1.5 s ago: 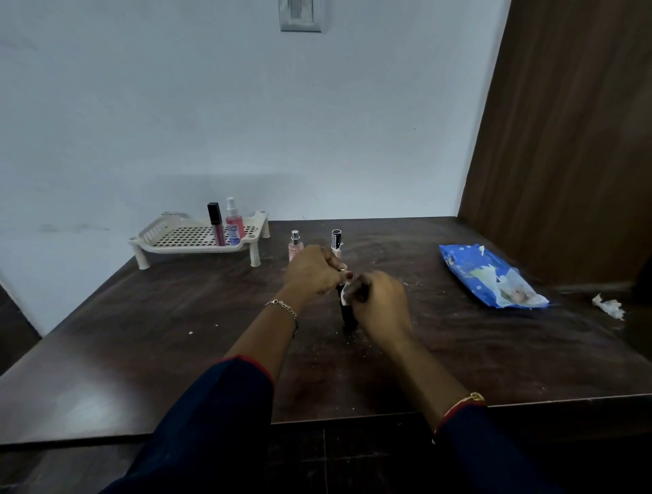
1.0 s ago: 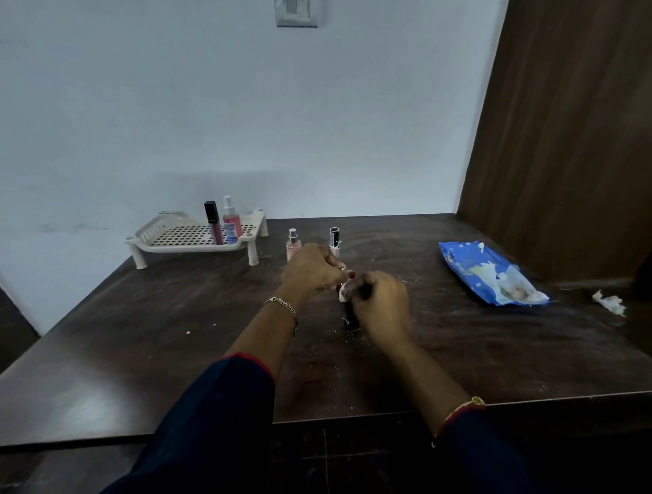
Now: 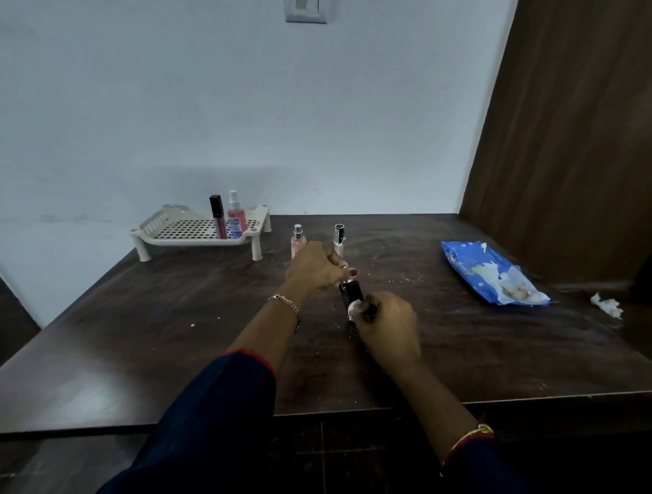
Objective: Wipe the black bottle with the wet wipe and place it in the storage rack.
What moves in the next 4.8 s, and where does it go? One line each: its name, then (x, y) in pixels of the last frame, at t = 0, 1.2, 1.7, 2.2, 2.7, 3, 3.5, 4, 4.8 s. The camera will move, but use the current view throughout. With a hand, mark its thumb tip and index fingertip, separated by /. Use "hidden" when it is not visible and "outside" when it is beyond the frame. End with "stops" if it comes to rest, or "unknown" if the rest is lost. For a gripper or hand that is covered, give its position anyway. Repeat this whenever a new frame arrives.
black bottle with gold neck: (351, 295) (342, 301) (345, 303) (343, 300) (342, 303) (341, 302) (344, 301) (343, 307) (331, 312)
small white wet wipe: (354, 310) (351, 322) (349, 292) (352, 317) (371, 301) (350, 298) (345, 320) (364, 306) (367, 321)
left hand: (358, 274)/(346, 273) (328, 284)/(328, 272) (339, 278)/(341, 267) (343, 280)/(341, 272) (341, 280)/(343, 266) (340, 279)/(340, 267) (347, 282)/(348, 271) (348, 282)/(348, 273) (325, 290)/(330, 273)
right hand: (359, 301)/(365, 319) (350, 314)/(363, 331) (360, 291)/(356, 291) (361, 320)/(354, 318) (390, 306)/(373, 302) (354, 301)/(355, 297) (351, 321)/(343, 318) (372, 314)/(365, 309) (369, 317)/(369, 320)

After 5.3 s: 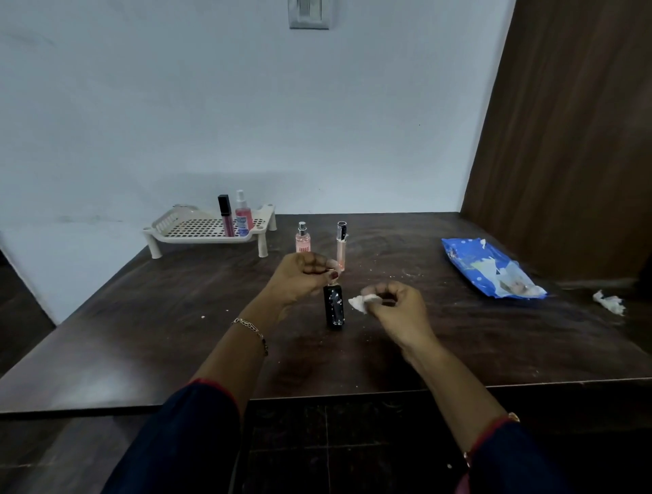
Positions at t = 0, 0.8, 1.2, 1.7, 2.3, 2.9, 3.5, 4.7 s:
small white wet wipe: (362, 303) (329, 289) (331, 313) (338, 281) (339, 322) (329, 312) (336, 290) (364, 309)
right hand: (363, 303)/(362, 297) (340, 288)/(327, 278) (338, 315)/(329, 309) (352, 284)/(338, 274) (349, 318)/(343, 316) (337, 311)/(331, 308) (350, 290)/(336, 282) (377, 313)/(366, 304)

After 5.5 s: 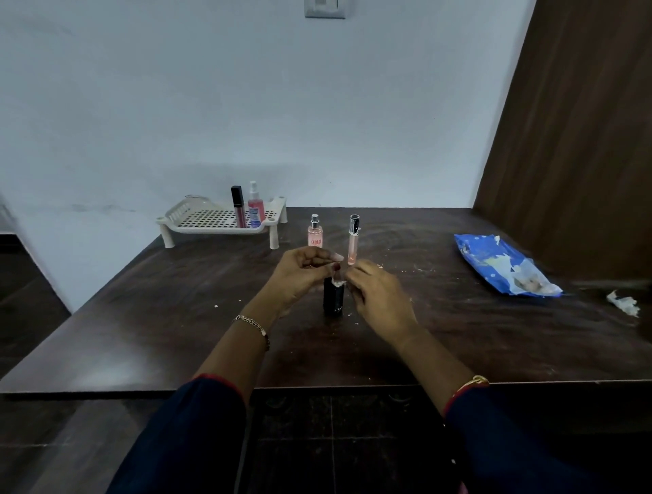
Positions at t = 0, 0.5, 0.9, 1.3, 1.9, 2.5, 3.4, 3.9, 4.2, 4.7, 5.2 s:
black bottle with gold neck: (333, 295) (333, 296) (332, 297) (333, 297) (332, 297) (327, 296) (331, 307) (330, 308) (325, 314) (325, 316) (333, 305)
small white wet wipe: (338, 281) (344, 284) (337, 286) (339, 289) (346, 289) (349, 286) (342, 295) (340, 299) (320, 308) (317, 309) (367, 272)
left hand: (338, 267)/(341, 259) (336, 267)/(333, 267) (339, 266)/(336, 267) (338, 268)/(335, 266) (339, 268)/(334, 269) (326, 281)/(322, 269) (317, 315)/(313, 310) stops
right hand: (354, 289)/(338, 278) (359, 288)/(347, 284) (352, 296)/(343, 291) (354, 295)/(349, 294) (354, 290)/(359, 295) (353, 285)/(349, 286) (356, 296)/(341, 293) (354, 302)/(336, 298) (334, 313)/(319, 310) (325, 312)/(319, 312) (377, 273)/(364, 268)

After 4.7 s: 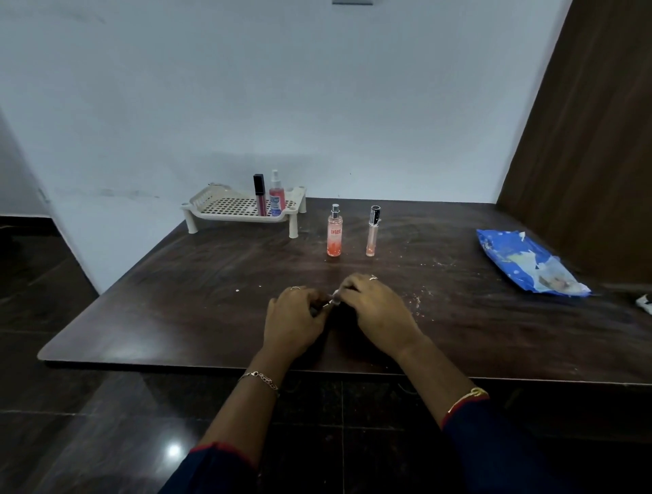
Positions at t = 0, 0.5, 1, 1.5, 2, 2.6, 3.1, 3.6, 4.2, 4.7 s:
black bottle with gold neck: (343, 305) (352, 295) (349, 298) (345, 292) (350, 297) (354, 302) (354, 298) (353, 300) (353, 300) (356, 307)
small white wet wipe: (336, 297) (387, 263) (354, 286) (358, 280) (354, 281) (377, 275) (369, 283) (368, 288) (389, 290) (391, 286)
right hand: (344, 300)/(338, 301) (397, 264)/(384, 259) (369, 292)/(353, 285) (371, 284)/(360, 277) (369, 286)/(352, 281) (387, 282)/(373, 273) (383, 292)/(370, 284) (381, 294)/(365, 285) (413, 299)/(387, 289) (405, 292)/(386, 285)

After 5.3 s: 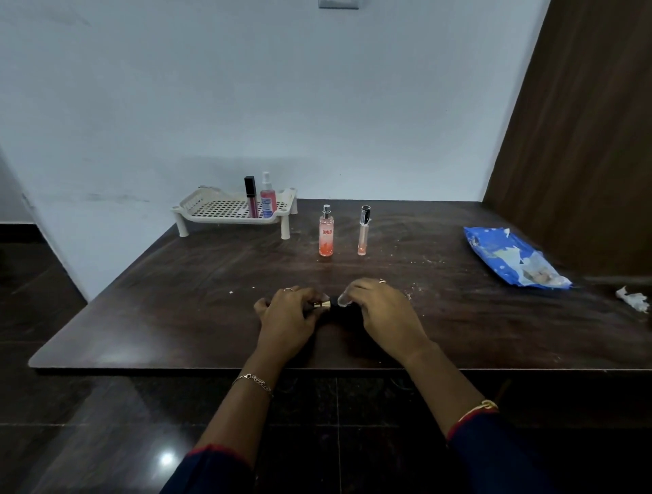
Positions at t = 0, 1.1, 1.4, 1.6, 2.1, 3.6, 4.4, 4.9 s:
small white wet wipe: (343, 300) (389, 293) (375, 292) (343, 298) (395, 307) (386, 314) (358, 315) (380, 307)
right hand: (366, 305)/(342, 302) (409, 294)/(386, 293) (390, 290)/(371, 290) (356, 298)/(340, 299) (413, 309)/(395, 307) (389, 317)/(392, 321) (367, 315)/(355, 315) (396, 304)/(376, 308)

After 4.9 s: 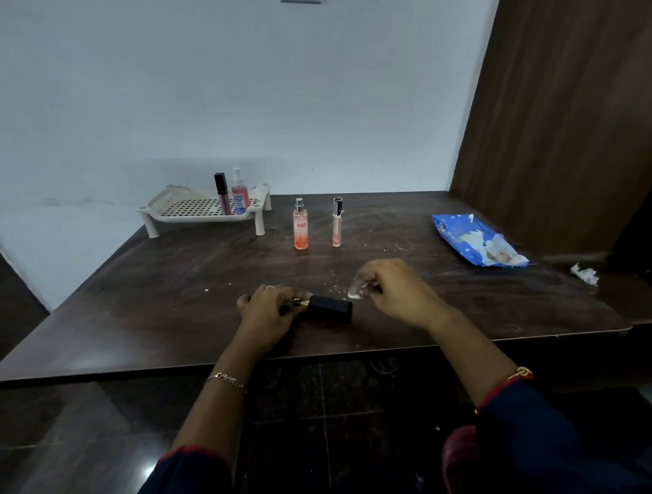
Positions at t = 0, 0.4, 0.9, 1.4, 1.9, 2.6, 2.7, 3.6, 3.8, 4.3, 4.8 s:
black bottle with gold neck: (328, 308) (329, 306) (307, 279) (295, 275) (301, 265) (292, 256) (295, 260) (301, 245) (297, 243) (294, 250) (274, 247)
small white wet wipe: (354, 293) (367, 308) (343, 271) (328, 283) (293, 250) (300, 272) (311, 282) (324, 268) (320, 268) (326, 234) (296, 269)
left hand: (302, 302)/(307, 291) (302, 298)/(310, 286) (285, 266)/(295, 254) (277, 262)/(284, 245) (278, 245)/(279, 226) (274, 245)/(273, 226) (273, 246)/(272, 227) (276, 226)/(276, 208) (276, 223)/(280, 205) (278, 234)/(280, 215) (258, 230)/(259, 212)
right hand: (370, 289)/(351, 294) (380, 301)/(362, 309) (346, 270)/(340, 262) (326, 280)/(324, 271) (309, 250)/(292, 247) (317, 278)/(299, 273) (329, 284)/(309, 281) (324, 270)/(323, 263) (321, 271)/(319, 261) (327, 239)/(320, 225) (307, 265)/(290, 263)

